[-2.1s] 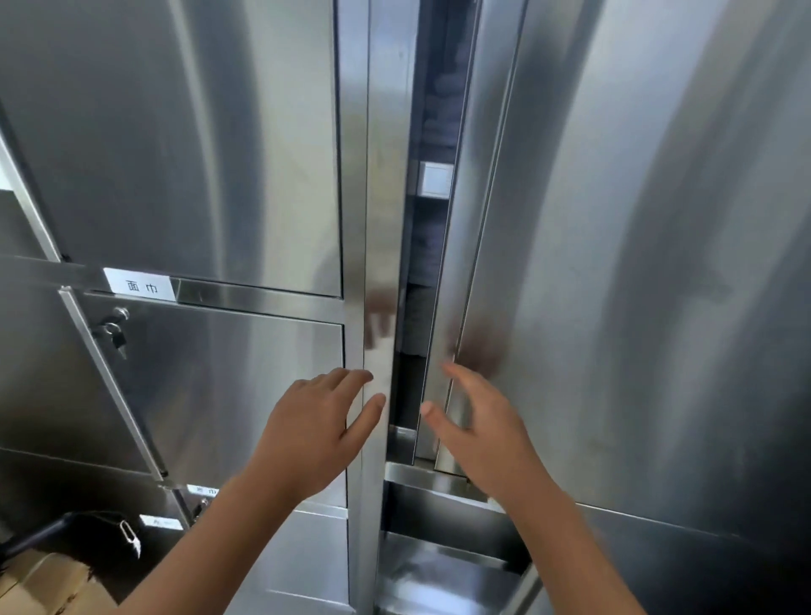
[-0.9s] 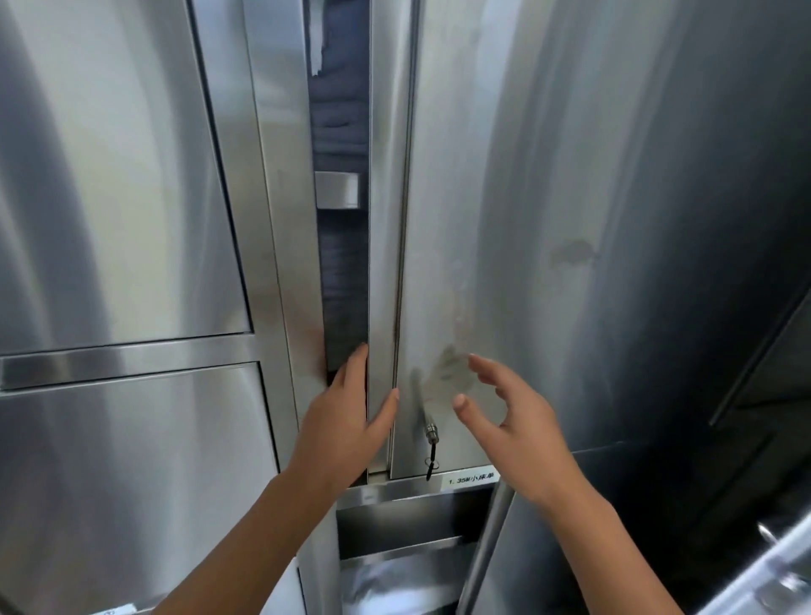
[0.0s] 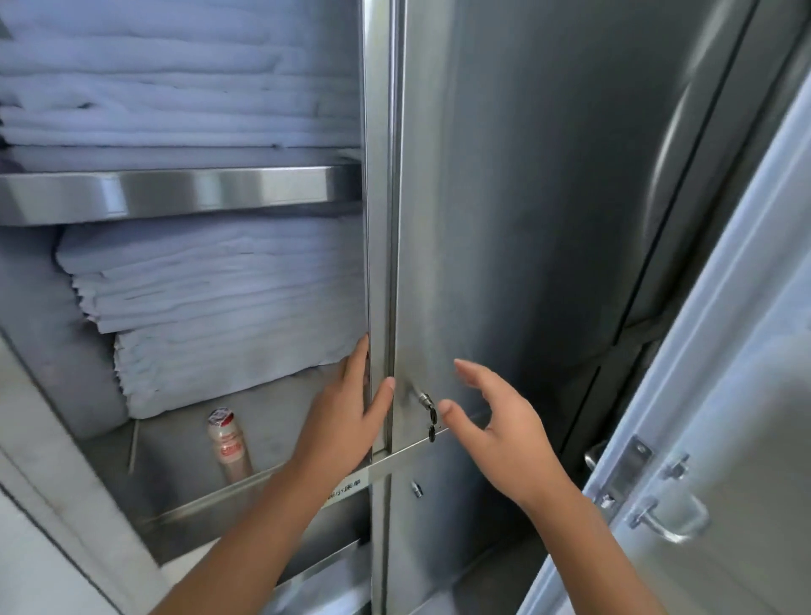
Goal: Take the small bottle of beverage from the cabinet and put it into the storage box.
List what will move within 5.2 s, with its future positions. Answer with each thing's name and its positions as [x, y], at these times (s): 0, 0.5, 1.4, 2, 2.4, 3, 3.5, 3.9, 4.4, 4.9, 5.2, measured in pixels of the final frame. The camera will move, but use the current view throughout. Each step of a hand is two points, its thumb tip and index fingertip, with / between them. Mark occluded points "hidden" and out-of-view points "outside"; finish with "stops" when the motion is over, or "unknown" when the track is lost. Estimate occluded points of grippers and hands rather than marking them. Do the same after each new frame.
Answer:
stainless steel sliding cabinet door: [532, 203] [599, 197] [629, 205] [629, 205] [629, 205] hidden hidden hidden hidden hidden hidden
small beverage bottle with red foil cap: [227, 437] [227, 437] [227, 437] [227, 437] [227, 437] [227, 437] [227, 431] [225, 432] [238, 433] [209, 502] outside
left hand: [392, 380]/[366, 334] [469, 367]/[451, 330] [422, 364]/[410, 334] [232, 444]/[223, 414] [220, 450]/[210, 435] [198, 484]/[179, 494] [186, 489]/[173, 498] [197, 488]/[182, 492] [211, 484]/[201, 487] [158, 561]/[139, 561] outside
right hand: [444, 401]/[455, 358] [499, 379]/[509, 341] [475, 380]/[476, 344] [282, 420]/[293, 376] [256, 428]/[262, 386] [231, 447]/[238, 410] [225, 457]/[223, 429] [221, 456]/[223, 435] [232, 458]/[234, 433] [207, 527]/[204, 504] outside

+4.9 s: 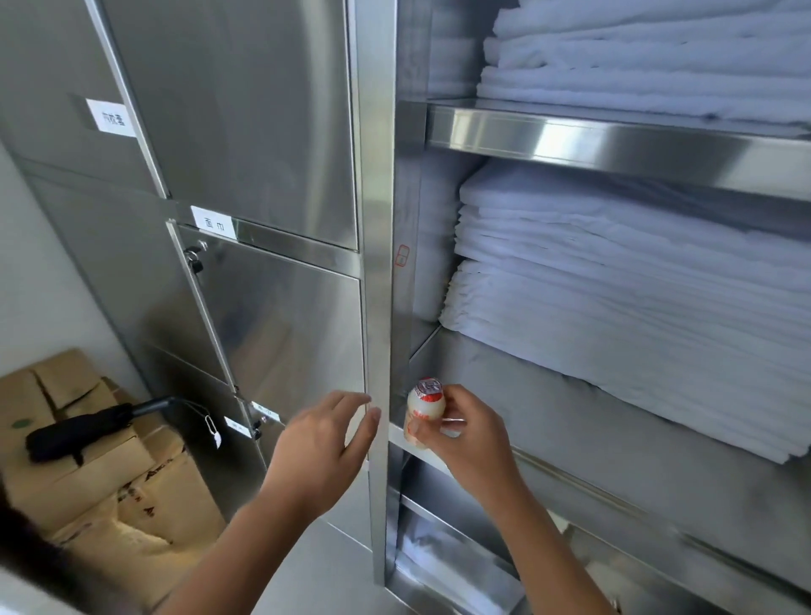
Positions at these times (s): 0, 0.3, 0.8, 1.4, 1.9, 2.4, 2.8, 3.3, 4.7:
small beverage bottle with red foil cap: [424, 407] [332, 397] outside hidden hidden hidden hidden hidden hidden
left hand: [376, 411]/[374, 403] [264, 404]/[275, 399] outside unknown
right hand: [413, 422]/[423, 406] [312, 416]/[326, 395] outside unknown

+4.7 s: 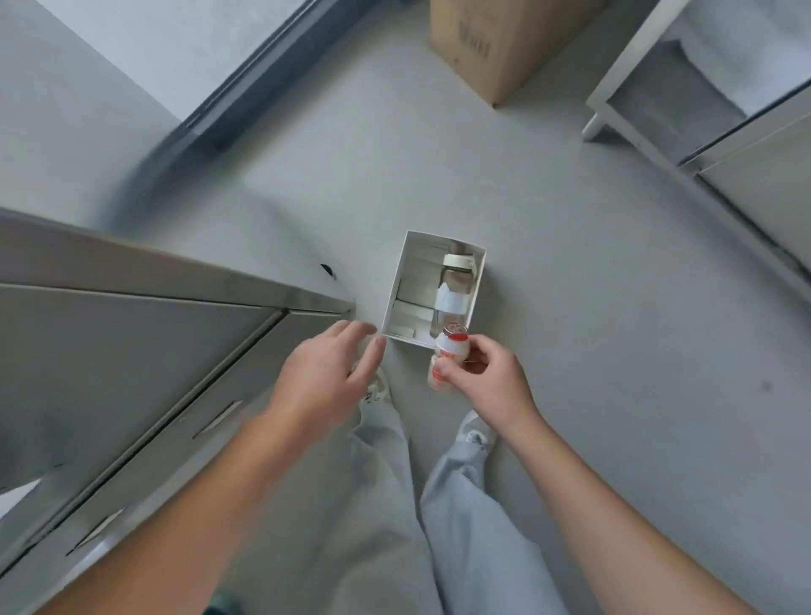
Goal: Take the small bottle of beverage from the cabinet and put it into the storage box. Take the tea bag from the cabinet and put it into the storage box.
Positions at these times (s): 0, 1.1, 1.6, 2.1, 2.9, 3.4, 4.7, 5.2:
small beverage bottle with red foil cap: [449, 355] [422, 318] [405, 317] [406, 321] [406, 321] [406, 321] hidden hidden
left hand: [380, 339]/[377, 334] [387, 331]/[386, 332] [379, 329]/[377, 331] [381, 328]/[380, 331] [398, 326]/[393, 325] [489, 244]/[466, 242] unknown
right hand: [436, 364]/[444, 351] [408, 318]/[416, 314] [395, 322]/[402, 315] [402, 327]/[404, 313] [424, 319]/[431, 304] [526, 247]/[530, 222] unknown

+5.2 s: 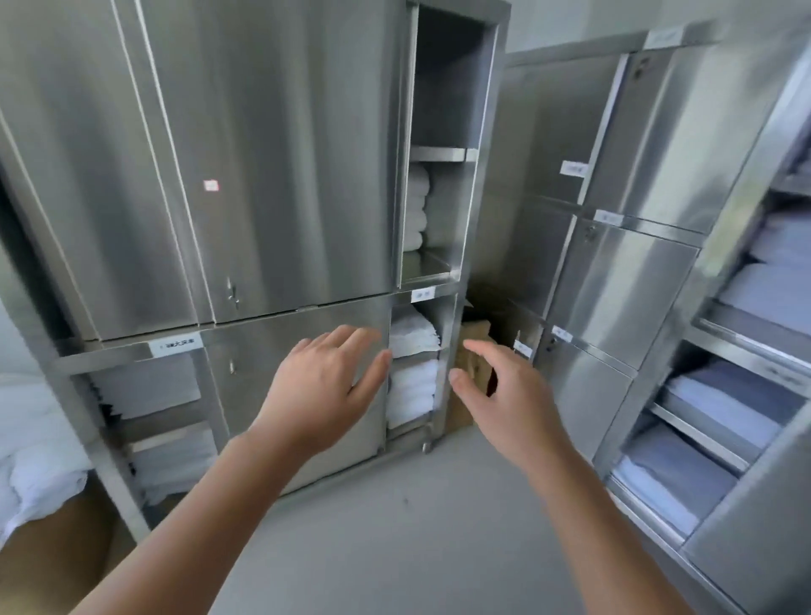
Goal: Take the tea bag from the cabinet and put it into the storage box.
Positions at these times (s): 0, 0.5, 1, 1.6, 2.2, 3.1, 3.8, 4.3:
left hand: [386, 354]/[376, 347] [533, 325]/[518, 320] [604, 275]/[599, 273] [723, 261]/[720, 261] outside outside outside outside
right hand: [455, 369]/[463, 338] [568, 336]/[568, 315] [642, 290]/[651, 277] [759, 283]/[774, 274] outside outside outside outside

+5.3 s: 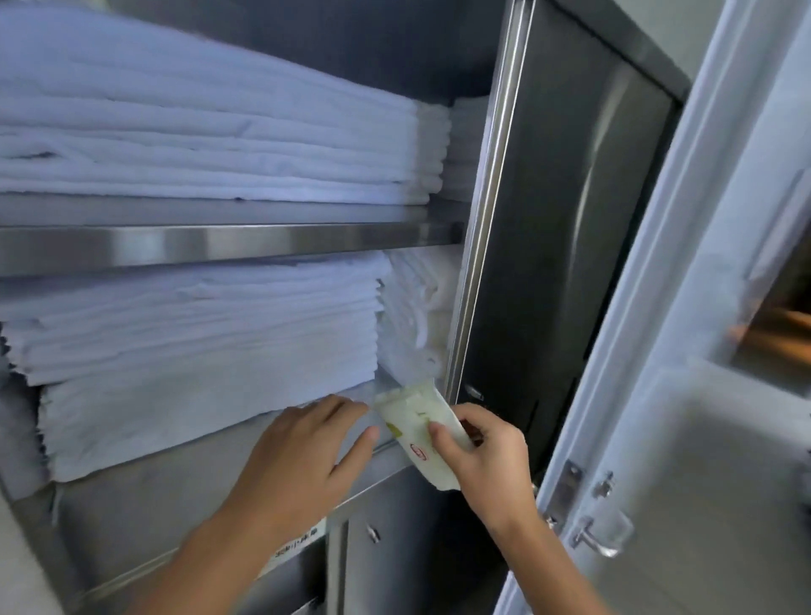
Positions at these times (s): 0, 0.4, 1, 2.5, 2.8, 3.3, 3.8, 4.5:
pale green tea bag packet: [424, 435] [561, 477] outside hidden hidden hidden hidden hidden
left hand: [372, 432]/[369, 422] [550, 472]/[527, 446] outside unknown
right hand: [432, 427]/[433, 427] [584, 472]/[589, 477] outside unknown

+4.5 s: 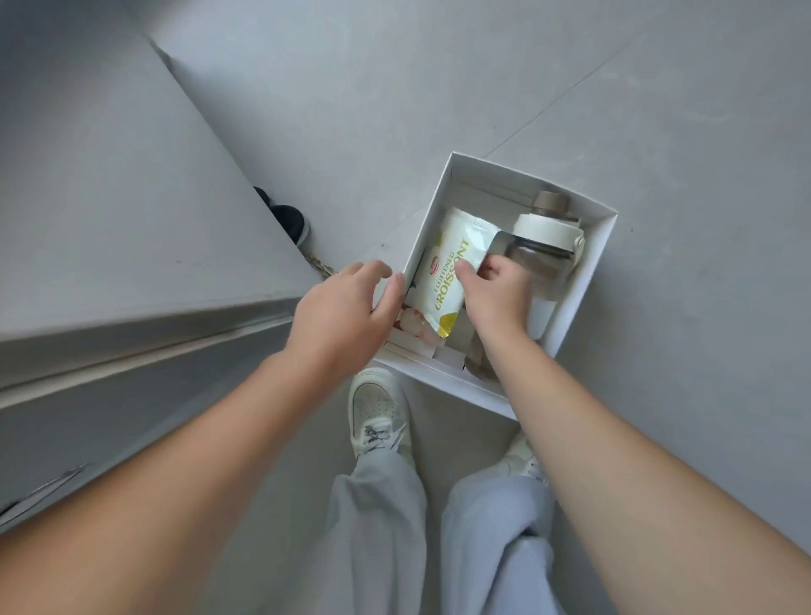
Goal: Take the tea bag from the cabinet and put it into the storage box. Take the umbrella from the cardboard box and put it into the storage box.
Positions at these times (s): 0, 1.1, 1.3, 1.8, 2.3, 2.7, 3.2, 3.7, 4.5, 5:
left hand: [398, 275]/[393, 286] [403, 266]/[388, 264] [488, 133]/[437, 155] unknown
right hand: [461, 268]/[463, 281] [488, 265]/[489, 259] [633, 164]/[626, 142] unknown

